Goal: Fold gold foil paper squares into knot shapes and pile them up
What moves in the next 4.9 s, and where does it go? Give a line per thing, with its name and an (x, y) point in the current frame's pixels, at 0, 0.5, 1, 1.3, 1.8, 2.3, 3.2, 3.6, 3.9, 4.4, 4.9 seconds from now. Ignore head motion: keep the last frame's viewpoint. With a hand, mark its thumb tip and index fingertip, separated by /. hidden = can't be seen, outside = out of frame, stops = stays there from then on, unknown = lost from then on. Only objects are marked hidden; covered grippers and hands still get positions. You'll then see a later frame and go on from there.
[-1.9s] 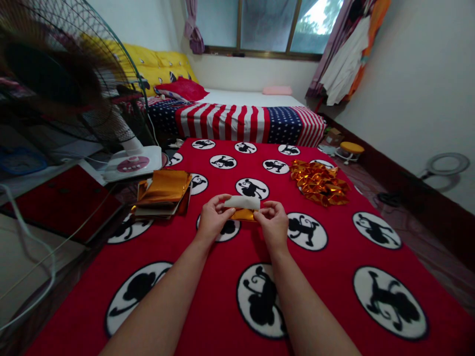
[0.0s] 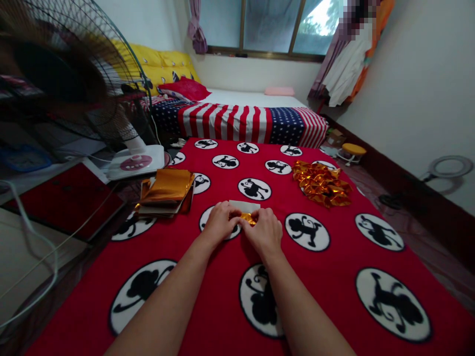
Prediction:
left hand: (239, 218)/(242, 215) (237, 219)/(241, 215) (238, 214)/(241, 215) (240, 221)/(240, 215) (232, 220)/(241, 215) (238, 216)/(241, 215) (228, 219)/(239, 214) (226, 219)/(239, 213) (244, 219)/(239, 215) (228, 219)/(238, 212) (225, 220)/(239, 212)
right hand: (243, 218)/(253, 217) (253, 222)/(254, 217) (261, 223)/(254, 217) (261, 223)/(254, 218) (251, 220)/(254, 217) (263, 225)/(253, 218) (248, 220)/(254, 218) (259, 224)/(254, 218) (262, 224)/(254, 219) (254, 221)/(254, 218) (263, 225)/(254, 219)

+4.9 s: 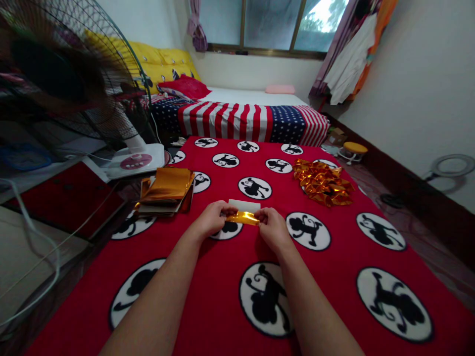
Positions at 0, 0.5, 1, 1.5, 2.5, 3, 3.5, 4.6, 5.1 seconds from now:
gold foil paper square with white back: (244, 212) (244, 212) (244, 212) (245, 212) (249, 202) (249, 204) (245, 206) (247, 214) (252, 217)
left hand: (225, 219)/(240, 211) (241, 220)/(239, 213) (223, 218)/(238, 212) (236, 207)/(230, 200) (241, 215)/(239, 203) (243, 211)/(243, 206) (246, 212)/(243, 207) (239, 214)/(234, 219) (238, 221)/(247, 217)
right hand: (263, 225)/(255, 218) (247, 219)/(255, 216) (268, 227)/(256, 217) (266, 209)/(264, 205) (261, 208)/(267, 197) (261, 208)/(259, 206) (252, 215)/(254, 217) (260, 212)/(263, 203) (263, 215)/(263, 205)

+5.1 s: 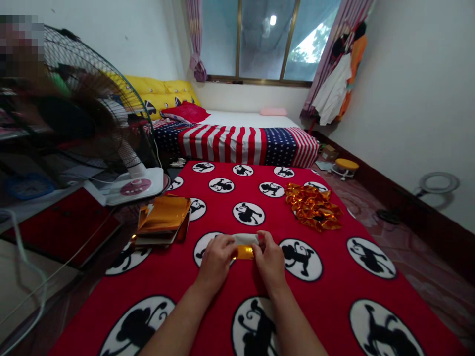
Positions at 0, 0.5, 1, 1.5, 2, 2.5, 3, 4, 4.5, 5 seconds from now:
gold foil paper square with white back: (245, 246) (245, 246) (241, 246) (242, 245) (242, 245) (242, 245) (242, 245) (236, 258) stops
right hand: (256, 244)/(256, 233) (212, 272)/(229, 236) (241, 281)/(252, 250) (241, 274)/(253, 248) (228, 282)/(243, 249) (231, 285)/(244, 251) (230, 282)/(244, 250) (259, 272)/(254, 266) (249, 278)/(235, 266) (251, 281)/(237, 273)

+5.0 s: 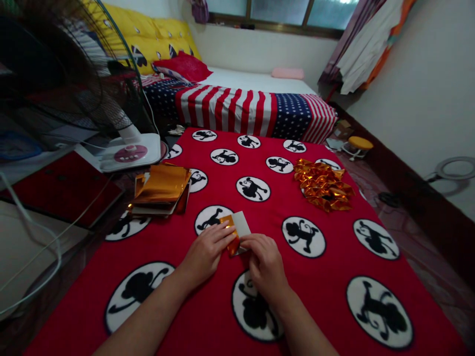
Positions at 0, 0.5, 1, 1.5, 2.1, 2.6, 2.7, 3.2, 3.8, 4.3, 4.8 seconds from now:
left hand: (221, 245)/(239, 236) (225, 247)/(236, 243) (232, 250)/(237, 246) (232, 249)/(237, 247) (234, 241)/(233, 245) (234, 239)/(233, 245) (234, 239)/(233, 245) (233, 240)/(233, 245) (233, 240)/(229, 242) (233, 239)/(237, 241) (239, 242)/(237, 241)
right hand: (253, 255)/(239, 248) (243, 256)/(237, 250) (243, 255)/(240, 247) (245, 252)/(243, 253) (246, 251)/(245, 253) stops

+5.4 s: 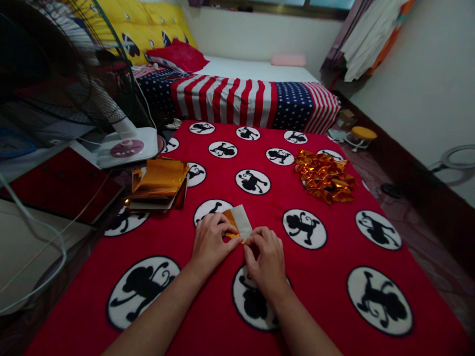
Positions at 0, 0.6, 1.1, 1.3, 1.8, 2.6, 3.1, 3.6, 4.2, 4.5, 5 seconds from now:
left hand: (239, 236)/(237, 234) (228, 231)/(237, 233) (233, 232)/(236, 234) (233, 232)/(236, 234) (233, 232)/(236, 234) (228, 231)/(236, 234) (230, 230)/(232, 232) (232, 231)/(232, 232) (222, 223)/(230, 218) (215, 223)/(230, 217) (217, 233)/(233, 233)
right hand: (249, 244)/(248, 246) (246, 246)/(241, 245) (246, 247)/(243, 249) (241, 250)/(238, 238) (242, 257)/(238, 245) (242, 252)/(237, 243) (243, 253)/(237, 242) (243, 253)/(236, 242) (237, 245)/(239, 245) (241, 241)/(243, 245) (258, 220)/(251, 217)

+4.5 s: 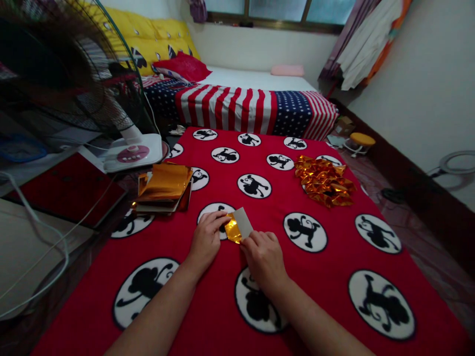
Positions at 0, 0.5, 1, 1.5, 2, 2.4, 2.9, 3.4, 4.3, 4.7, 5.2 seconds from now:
left hand: (218, 226)/(232, 219) (220, 235)/(236, 235) (218, 234)/(232, 239) (234, 245)/(246, 245) (243, 250)/(252, 245) (240, 248)/(252, 240) (252, 254)/(253, 231) (253, 248)/(253, 232) (239, 249)/(249, 236) (247, 253)/(251, 233) (245, 246)/(250, 233)
right hand: (243, 243)/(245, 247) (260, 223)/(253, 220) (256, 216)/(249, 216) (257, 227)/(249, 220) (256, 233)/(249, 228) (254, 236)/(247, 220) (252, 237)/(245, 220) (255, 236)/(250, 215) (260, 241)/(254, 219) (259, 241)/(249, 225) (253, 243)/(249, 231)

